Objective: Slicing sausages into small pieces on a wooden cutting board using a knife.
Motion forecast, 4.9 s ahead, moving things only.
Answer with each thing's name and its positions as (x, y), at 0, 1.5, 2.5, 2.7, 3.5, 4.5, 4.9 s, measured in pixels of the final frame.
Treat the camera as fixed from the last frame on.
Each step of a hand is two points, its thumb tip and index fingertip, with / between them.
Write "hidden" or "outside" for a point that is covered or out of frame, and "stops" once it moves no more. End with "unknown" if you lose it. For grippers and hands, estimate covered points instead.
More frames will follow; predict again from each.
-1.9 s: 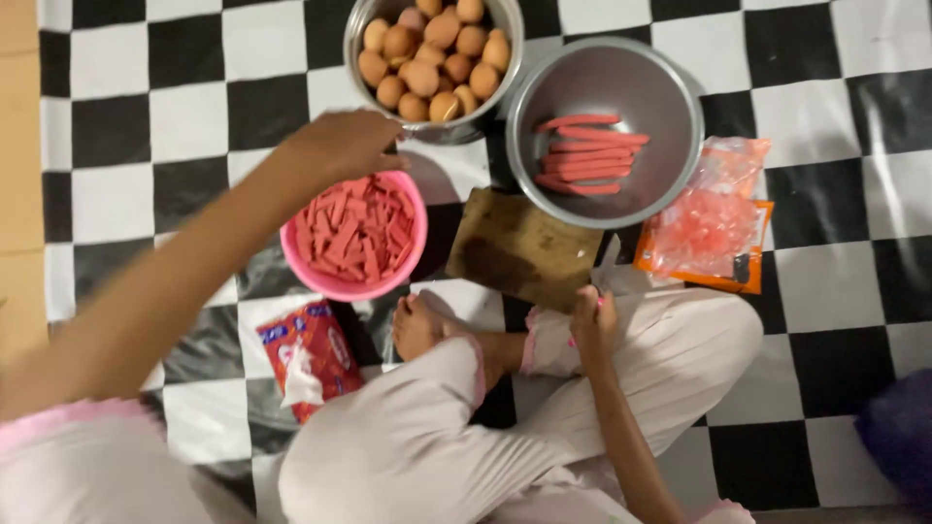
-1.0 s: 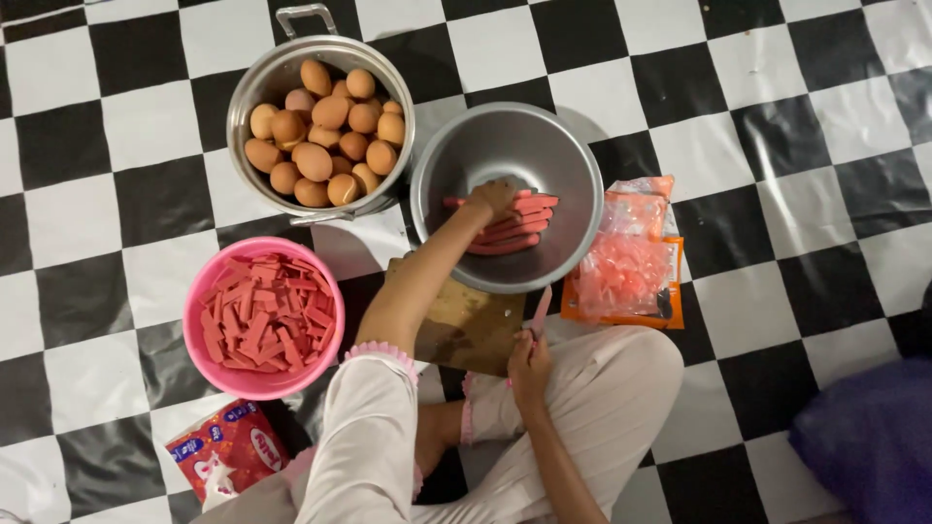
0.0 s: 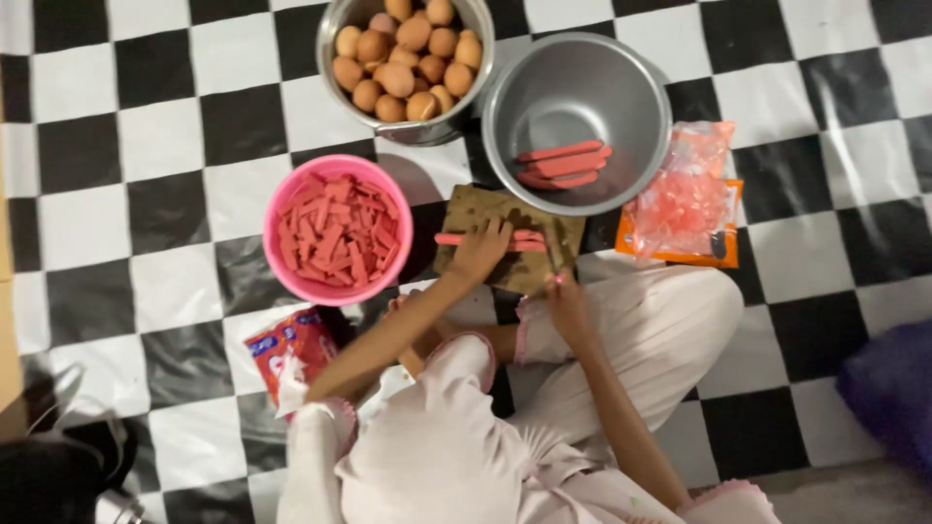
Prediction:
small knife with pink handle: (555, 256) (558, 246) (519, 261) (521, 259) (514, 254) (493, 264) (492, 265)
left hand: (507, 238)/(504, 228) (518, 265)/(506, 219) (508, 256)/(495, 230) (506, 256)/(498, 226) (507, 254)/(499, 225) (476, 269)/(464, 228) (478, 263)/(463, 235)
right hand: (547, 279)/(556, 283) (556, 264)/(560, 253) (520, 292)/(526, 273) (521, 289)/(530, 272) (513, 280)/(514, 278) (489, 290)/(500, 272) (488, 298)/(500, 277)

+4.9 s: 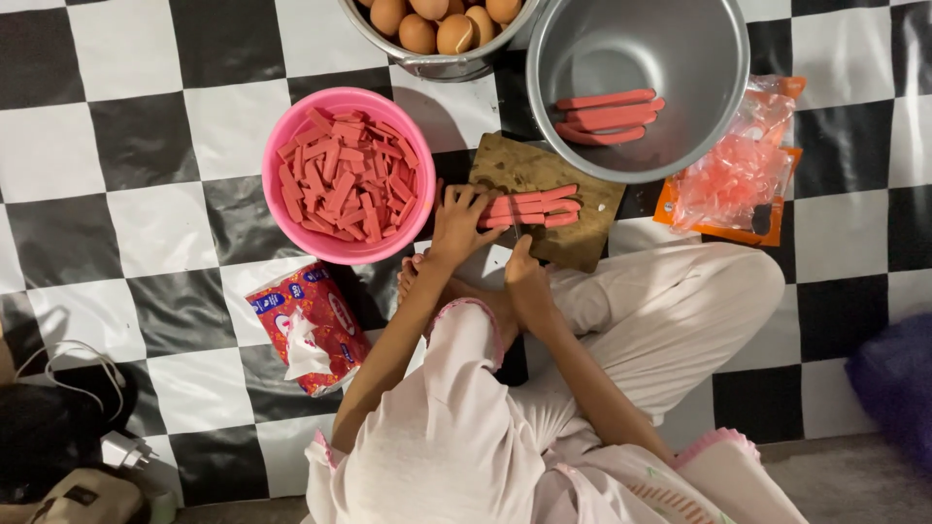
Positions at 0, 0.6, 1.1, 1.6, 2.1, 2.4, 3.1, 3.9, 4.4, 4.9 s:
left hand: (505, 228)/(492, 195) (502, 225)/(485, 184) (486, 220)/(476, 202) (502, 240)/(490, 194) (508, 235)/(494, 204) (491, 224)/(483, 206) (502, 222)/(500, 208) (491, 220)/(476, 209) (495, 219)/(484, 209) (496, 220)/(484, 213)
right hand: (510, 264)/(524, 241) (521, 276)/(526, 265) (522, 267)/(533, 261) (524, 272)/(534, 254) (523, 264)/(534, 247) (513, 270)/(517, 251) (532, 258)/(543, 241) (519, 259)/(528, 256) (521, 264)/(529, 253) (511, 254)/(517, 248)

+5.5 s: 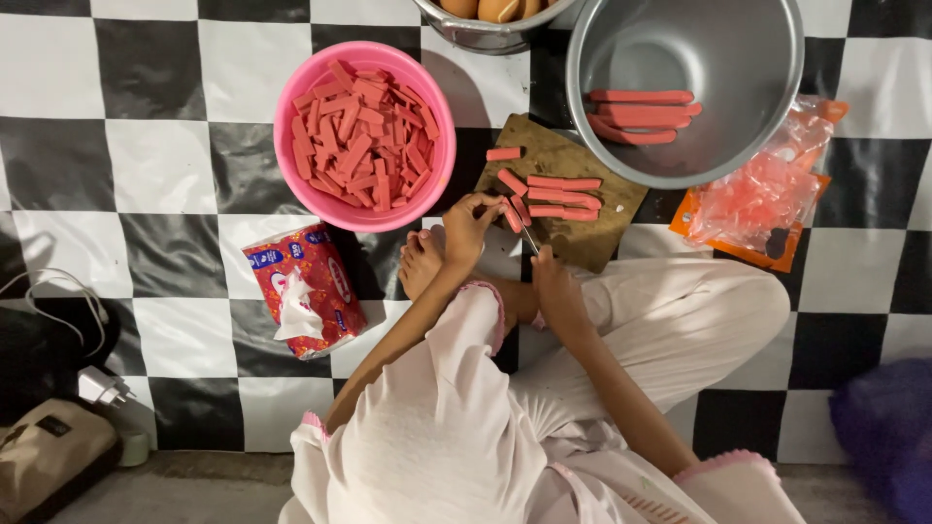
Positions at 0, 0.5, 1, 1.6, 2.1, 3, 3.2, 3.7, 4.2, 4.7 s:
small knife with pink handle: (527, 233) (521, 228) (523, 235) (584, 228) (582, 225) (519, 218) (518, 223) (516, 214) (523, 233) (516, 227)
short pink sausage piece: (511, 182) (511, 182) (511, 182) (511, 182) (511, 182) (509, 209) stops
left hand: (508, 205)/(502, 199) (509, 205)/(502, 202) (509, 205)/(502, 198) (513, 215)/(507, 191) (490, 165)/(504, 140) (501, 206)/(501, 195) (503, 205)/(501, 193) (509, 202)/(499, 195) (503, 201)/(504, 191) (501, 199)/(500, 193)
right hand: (533, 263)/(546, 245) (525, 256)/(532, 258) (523, 252)/(537, 245) (574, 263)/(584, 250) (568, 252)/(576, 260) (517, 251)/(529, 246) (519, 254)/(532, 246) (514, 242)/(523, 240) (526, 262)/(541, 251) (520, 255)/(531, 243)

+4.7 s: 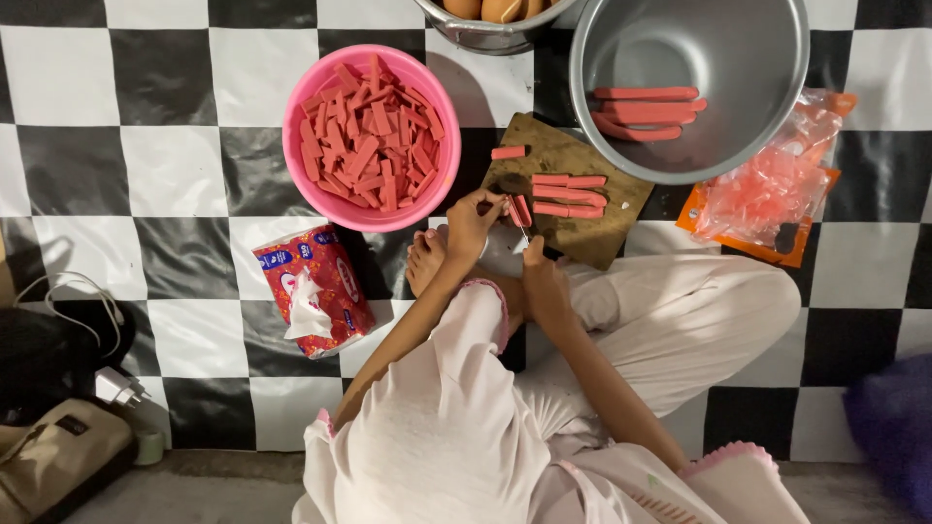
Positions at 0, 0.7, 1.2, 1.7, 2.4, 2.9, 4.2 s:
small knife with pink handle: (521, 229) (526, 236) (522, 229) (571, 214) (597, 210) (571, 217) (524, 221)
short pink sausage piece: (508, 151) (508, 151) (508, 151) (508, 151) (508, 151) (509, 150) (514, 204)
left hand: (506, 201)/(505, 195) (504, 201)/(503, 197) (516, 213)/(515, 217) (530, 200)/(518, 193) (396, 149)/(373, 127) (505, 154)/(507, 150) (512, 199)/(508, 186)
right hand: (526, 257)/(537, 244) (523, 255)/(533, 255) (514, 255)/(523, 249) (556, 240)/(563, 239) (579, 235)/(575, 238) (562, 243)/(573, 235) (523, 248)/(534, 245)

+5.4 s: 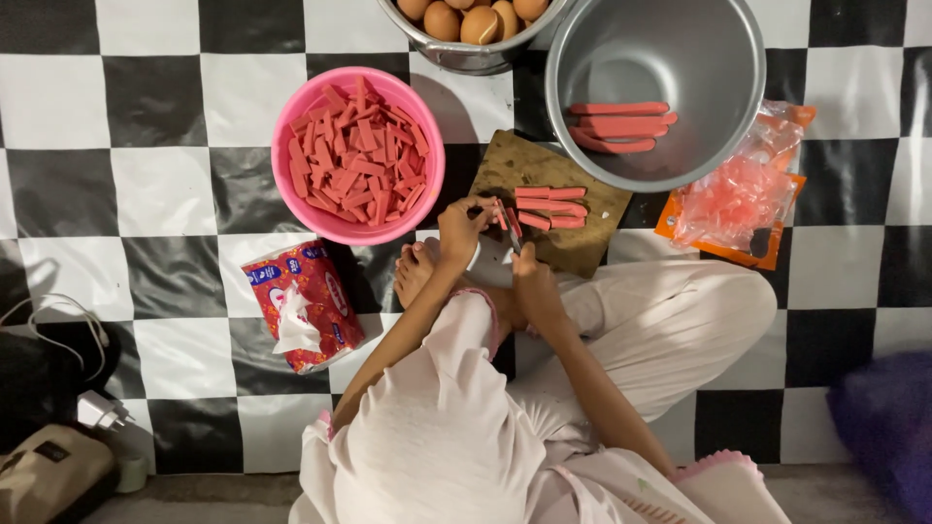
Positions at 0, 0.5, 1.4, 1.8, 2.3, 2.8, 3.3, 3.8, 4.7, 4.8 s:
small knife with pink handle: (511, 231) (511, 234) (507, 240) (523, 242) (545, 233) (566, 237) (565, 232) (549, 233) (503, 233) (502, 232)
short pink sausage piece: hidden hidden hidden hidden hidden hidden (532, 193) (495, 195) (489, 218) (489, 219)
left hand: (497, 209)/(495, 198) (496, 209)/(494, 197) (494, 206)/(488, 201) (512, 215)/(485, 198) (490, 234)/(496, 217) (391, 202)/(350, 162) (518, 188)/(526, 163) (488, 206)/(482, 191) (491, 219)/(485, 201) (489, 219)/(485, 202)
right hand: (511, 259)/(527, 249) (507, 262)/(521, 255) (504, 261)/(517, 259) (533, 274)/(531, 258) (539, 259)/(548, 251) (560, 259)/(560, 274) (556, 252)/(555, 259) (543, 258)/(542, 268) (507, 258)/(514, 259) (505, 259)/(510, 258)

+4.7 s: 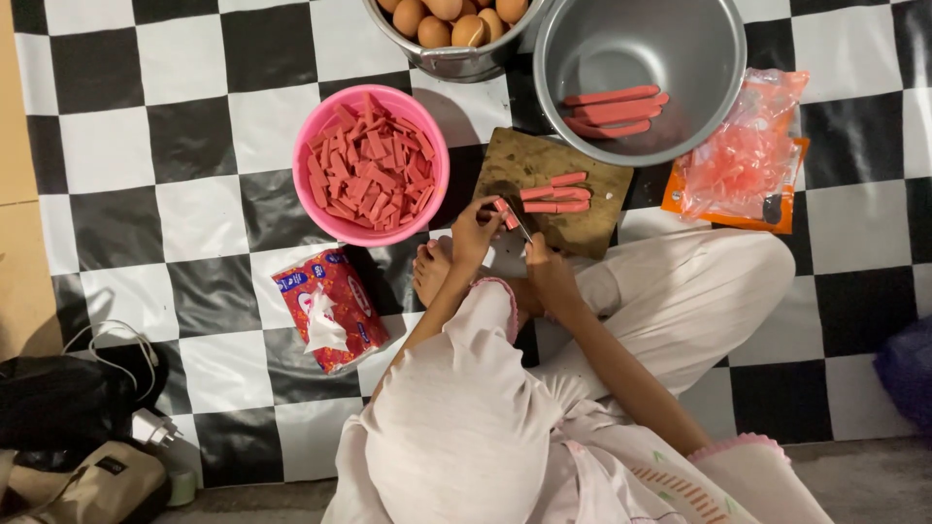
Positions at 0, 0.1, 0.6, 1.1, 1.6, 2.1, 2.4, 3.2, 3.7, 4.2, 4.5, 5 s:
small knife with pink handle: (520, 224) (518, 224) (518, 220) (515, 216) (514, 216) (519, 221) (512, 221) (520, 215) (530, 206) (518, 219) stops
right hand: (526, 248)/(533, 249) (524, 249)/(529, 248) (525, 246)/(525, 238) (522, 236)/(524, 239) (519, 235)/(525, 237) (519, 245)/(529, 245) (518, 243)/(528, 235) (521, 243)/(527, 236) (529, 234)/(535, 226) (517, 245)/(517, 238) (518, 244)/(524, 231) (523, 240)/(530, 227)

